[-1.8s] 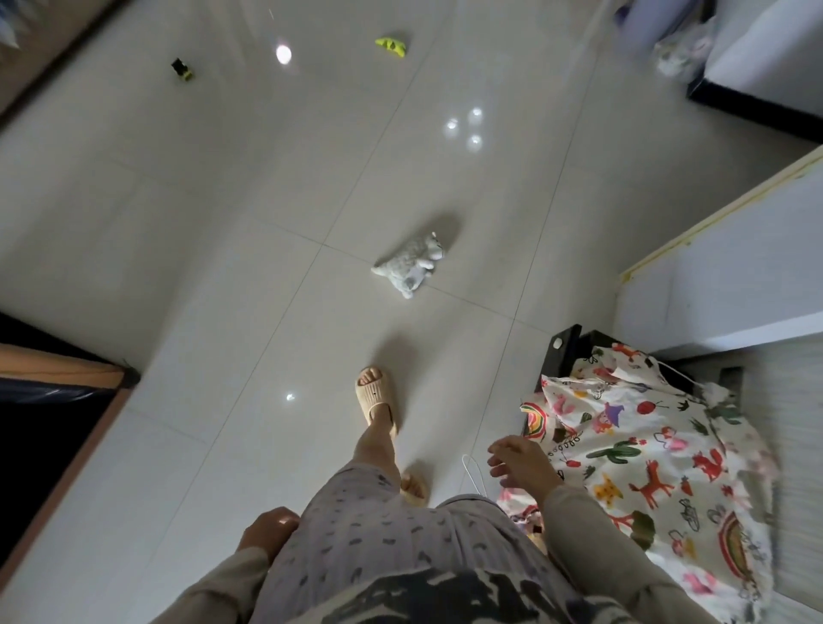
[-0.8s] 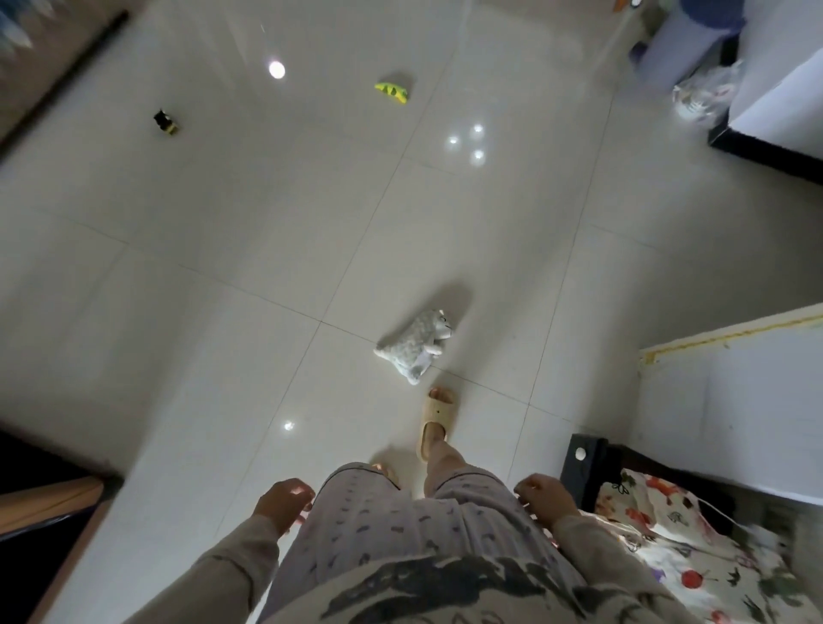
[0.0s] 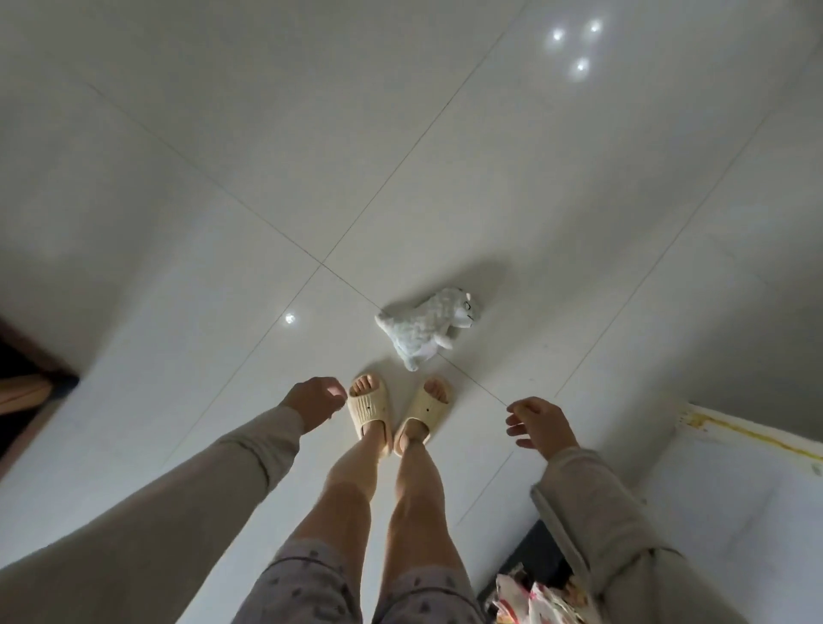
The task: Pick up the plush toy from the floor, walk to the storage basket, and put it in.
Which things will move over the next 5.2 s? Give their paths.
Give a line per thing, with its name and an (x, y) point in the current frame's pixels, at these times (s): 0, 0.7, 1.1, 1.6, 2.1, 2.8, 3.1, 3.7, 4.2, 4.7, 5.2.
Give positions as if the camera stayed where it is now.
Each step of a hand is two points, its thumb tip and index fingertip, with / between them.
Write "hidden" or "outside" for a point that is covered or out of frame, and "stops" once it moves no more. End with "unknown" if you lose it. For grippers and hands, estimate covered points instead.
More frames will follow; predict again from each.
white-grey plush animal: (424, 324) (428, 325) (417, 328) (450, 358) (491, 394) (443, 194) outside outside outside outside outside
left hand: (339, 399)/(345, 404) (393, 322)/(393, 337) (377, 321)/(383, 327) (357, 353)/(376, 337) (288, 380)/(330, 341) (255, 232)/(285, 196) (195, 2)/outside outside outside outside outside
right hand: (518, 412)/(507, 415) (475, 305)/(478, 303) (465, 324)/(467, 330) (559, 397)/(548, 403) (694, 476)/(671, 470) (645, 194)/(628, 209) outside/(569, 29) outside outside outside outside

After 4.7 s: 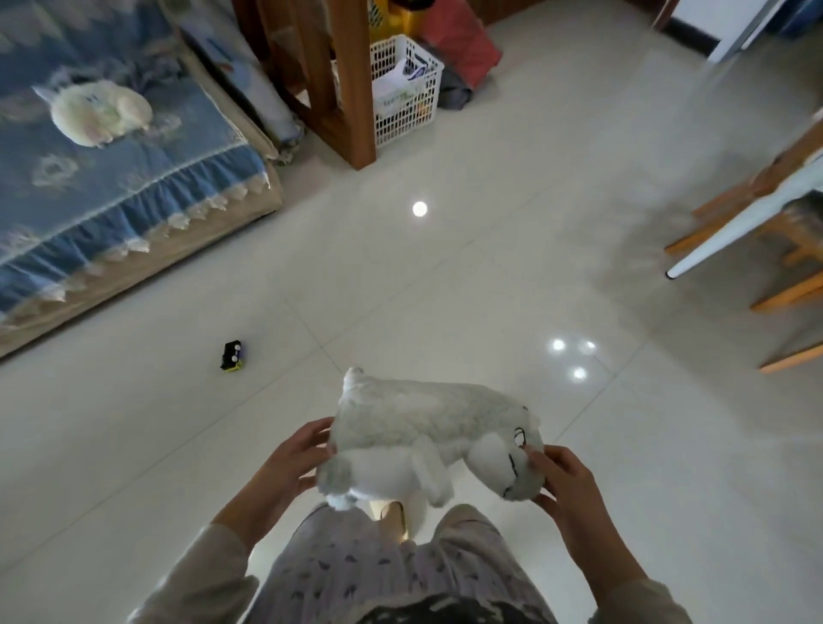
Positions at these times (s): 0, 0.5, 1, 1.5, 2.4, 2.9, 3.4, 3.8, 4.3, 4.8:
white-grey plush animal: (427, 432) (460, 275) (473, 169) (473, 85) (477, 11) outside outside (409, 23) (380, 81) (376, 89)
left hand: (335, 449)/(346, 423) (388, 264)/(399, 252) (413, 166)/(419, 157) (423, 67)/(431, 58) (440, 7)/outside outside outside (389, 19)/(383, 25) (360, 85)/(358, 86) (379, 77)/(381, 84)
right hand: (526, 452)/(523, 456) (541, 287)/(538, 290) (546, 149)/(544, 158) (535, 78)/(531, 85) outside outside outside (438, 5)/(438, 5) (405, 67)/(403, 65) (418, 58)/(418, 65)

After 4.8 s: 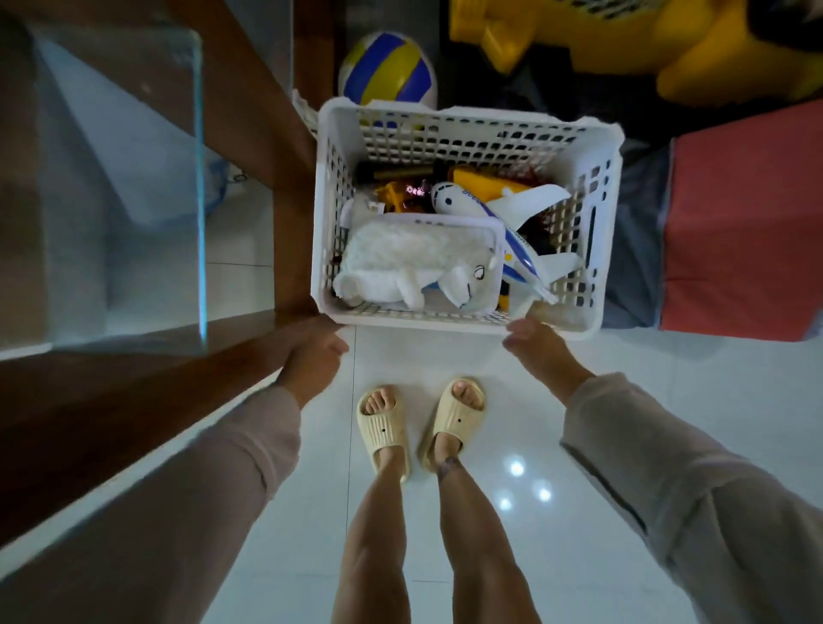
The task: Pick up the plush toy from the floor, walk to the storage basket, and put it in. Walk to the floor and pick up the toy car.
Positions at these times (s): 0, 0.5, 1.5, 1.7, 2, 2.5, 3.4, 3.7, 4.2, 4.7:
left hand: (331, 349)/(344, 345) outside outside outside outside outside outside outside outside outside
right hand: (507, 341)/(507, 329) outside (710, 616)/outside outside outside outside outside outside outside outside

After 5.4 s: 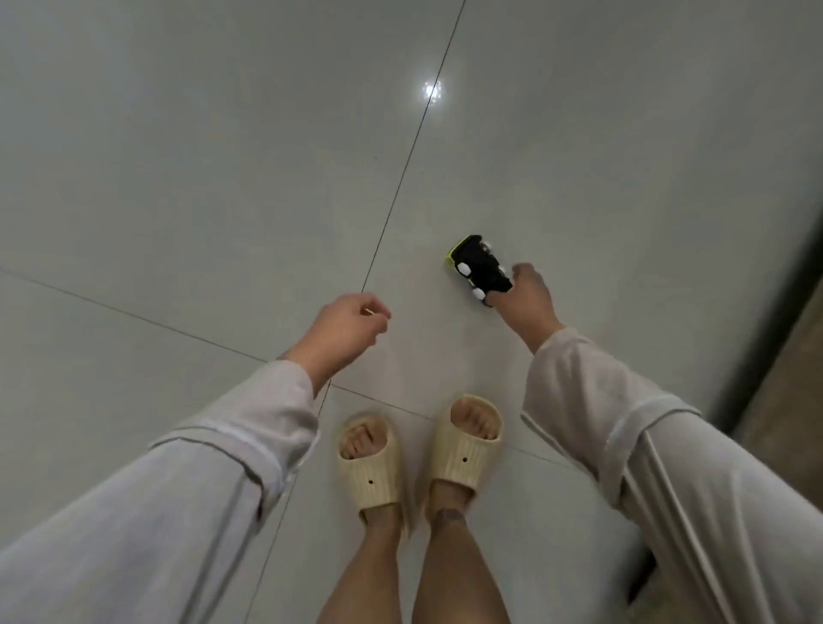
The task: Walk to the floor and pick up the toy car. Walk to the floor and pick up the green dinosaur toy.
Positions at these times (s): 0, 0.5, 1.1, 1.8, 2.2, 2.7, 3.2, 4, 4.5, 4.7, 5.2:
black, yellow and blue toy car: (478, 269) (494, 333) hidden hidden hidden hidden hidden outside outside outside outside
left hand: (380, 323)/(391, 322) (335, 417)/(345, 417) unknown
right hand: (482, 297)/(506, 279) (480, 352)/(499, 331) unknown

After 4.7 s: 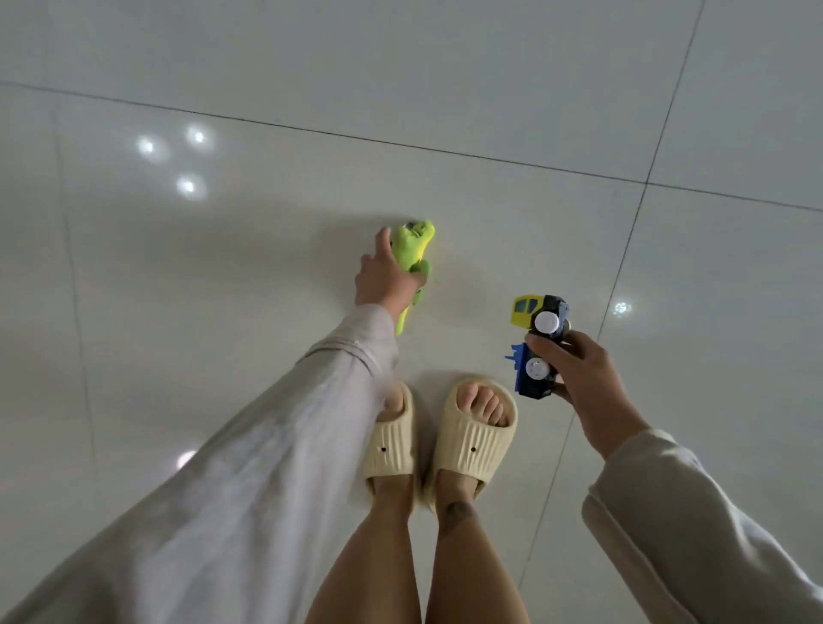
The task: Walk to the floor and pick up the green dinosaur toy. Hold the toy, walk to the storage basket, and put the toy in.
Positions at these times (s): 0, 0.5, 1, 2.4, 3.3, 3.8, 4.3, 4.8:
black, yellow and blue toy car: (539, 345) (559, 414) hidden hidden hidden hidden hidden outside
green dinosaur toy: (410, 268) (363, 366) hidden hidden hidden hidden outside outside
left hand: (423, 278)/(388, 236) (395, 363)/(352, 309) unknown
right hand: (524, 342)/(533, 340) (537, 411)/(553, 396) unknown

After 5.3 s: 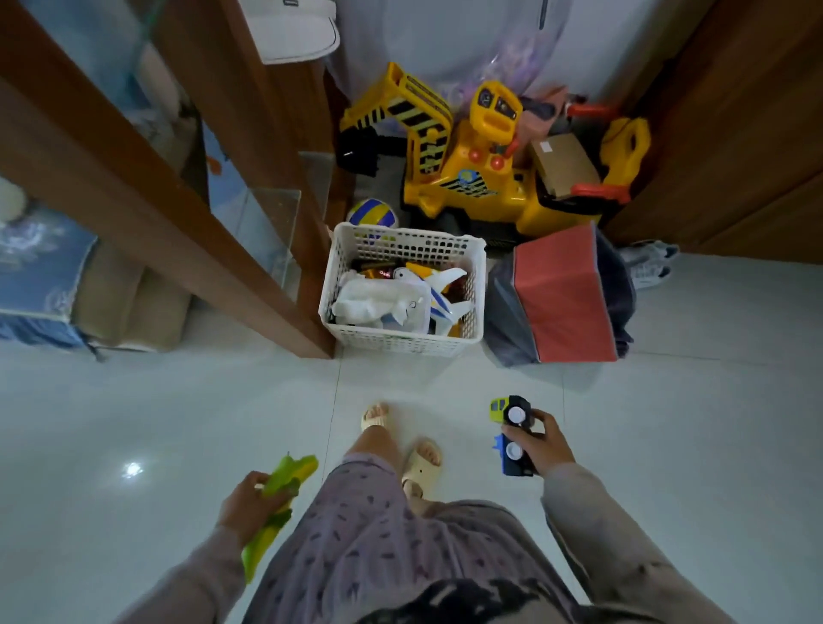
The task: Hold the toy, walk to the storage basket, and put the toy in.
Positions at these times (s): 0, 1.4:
black, yellow and blue toy car: (514, 434) (463, 292)
green dinosaur toy: (274, 507) (389, 300)
left hand: (299, 496)/(275, 496) (393, 301)/(390, 292)
right hand: (500, 432)/(519, 418) (455, 293)/(462, 298)

